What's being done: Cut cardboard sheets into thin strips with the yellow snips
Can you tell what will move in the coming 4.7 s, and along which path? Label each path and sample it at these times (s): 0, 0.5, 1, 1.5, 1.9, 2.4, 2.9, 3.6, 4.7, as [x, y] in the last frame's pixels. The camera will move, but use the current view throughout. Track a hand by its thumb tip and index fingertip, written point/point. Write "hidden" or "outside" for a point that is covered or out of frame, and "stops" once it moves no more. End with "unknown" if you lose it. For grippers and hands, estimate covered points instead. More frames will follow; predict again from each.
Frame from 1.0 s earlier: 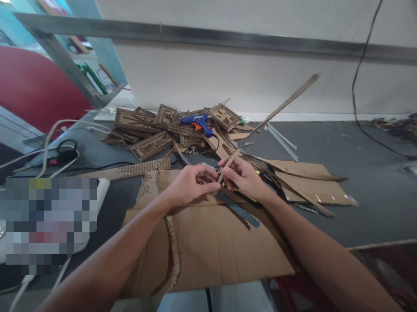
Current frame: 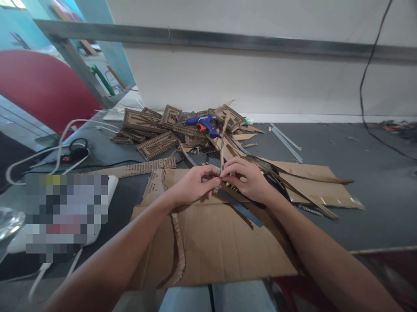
long thin cardboard strip: [223, 143] [229, 143] [230, 144] [228, 146] [228, 145] [228, 146] [229, 146] [228, 147] [228, 151]
left hand: [224, 180]/[222, 182] [218, 174]/[223, 176] [218, 176]/[222, 179] [215, 178]/[221, 181] [217, 177]/[222, 180] [215, 177]/[221, 180] [214, 178]/[221, 180] stops
right hand: [225, 177]/[222, 179] [227, 175]/[226, 178] [228, 182]/[229, 189] [226, 186]/[227, 192] [229, 188]/[227, 193] [228, 189]/[226, 194] [226, 186]/[224, 193] stops

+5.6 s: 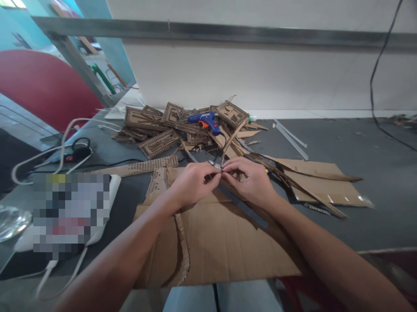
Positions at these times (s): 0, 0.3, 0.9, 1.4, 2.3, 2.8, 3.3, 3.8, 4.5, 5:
long thin cardboard strip: [230, 141] [230, 141] [231, 140] [231, 140] [232, 141] [230, 141] [230, 141] [231, 141] [234, 129] [229, 129]
left hand: [219, 175]/[223, 177] [224, 177]/[223, 181] [221, 179]/[221, 184] [222, 179]/[222, 183] [221, 182]/[223, 179] [225, 179]/[224, 178] [225, 180]/[224, 177] [222, 182]/[224, 178] [227, 179]/[223, 172] [226, 181]/[225, 177]

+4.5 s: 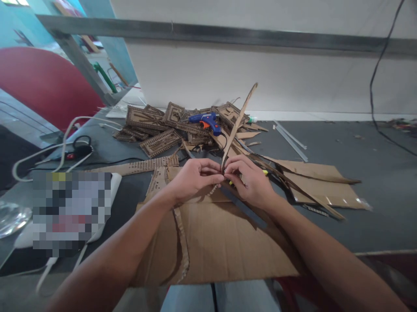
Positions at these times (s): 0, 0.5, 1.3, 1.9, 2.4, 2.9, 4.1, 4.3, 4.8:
long thin cardboard strip: [235, 130] [230, 130] [240, 130] [231, 123] [211, 126] [210, 123] [227, 128] [218, 125] [208, 129]
left hand: [228, 179]/[224, 172] [227, 181]/[225, 177] [227, 180]/[225, 180] [225, 179]/[225, 183] [226, 182]/[224, 186] [223, 184]/[224, 189] [224, 178]/[223, 182] [223, 179]/[221, 184] [222, 180]/[220, 185]

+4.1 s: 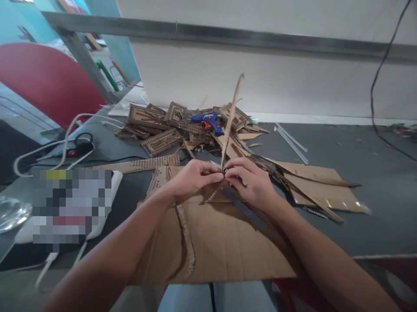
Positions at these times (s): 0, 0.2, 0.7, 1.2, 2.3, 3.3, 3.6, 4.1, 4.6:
long thin cardboard strip: [229, 128] [221, 126] [210, 129] [223, 128] [216, 141] [211, 150] [211, 151] [225, 137] [247, 139]

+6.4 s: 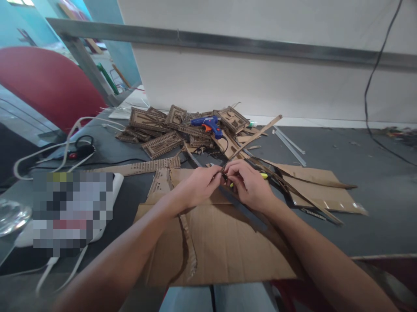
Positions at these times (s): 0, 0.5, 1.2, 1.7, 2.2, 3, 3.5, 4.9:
long thin cardboard strip: [244, 146] [251, 145] [247, 141] [242, 142] [238, 143] [248, 142] [254, 141] [235, 130]
left hand: [221, 175]/[221, 181] [222, 173]/[226, 169] [221, 176]/[226, 173] [222, 177]/[227, 176] [222, 178]/[225, 178] [222, 174]/[227, 167] stops
right hand: [233, 174]/[231, 181] [225, 179]/[229, 175] [228, 178]/[228, 182] [228, 180]/[228, 183] [228, 180]/[229, 184] [229, 179]/[228, 180] [224, 179]/[229, 175] [230, 174]/[227, 175]

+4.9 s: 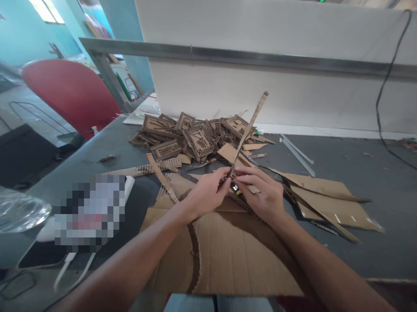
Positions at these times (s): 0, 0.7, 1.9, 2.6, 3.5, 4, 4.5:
long thin cardboard strip: [244, 139] [242, 140] [231, 146] [236, 144] [240, 142] [239, 146] [237, 145]
left hand: [230, 180]/[235, 171] [228, 180]/[234, 173] [230, 178]/[230, 165] stops

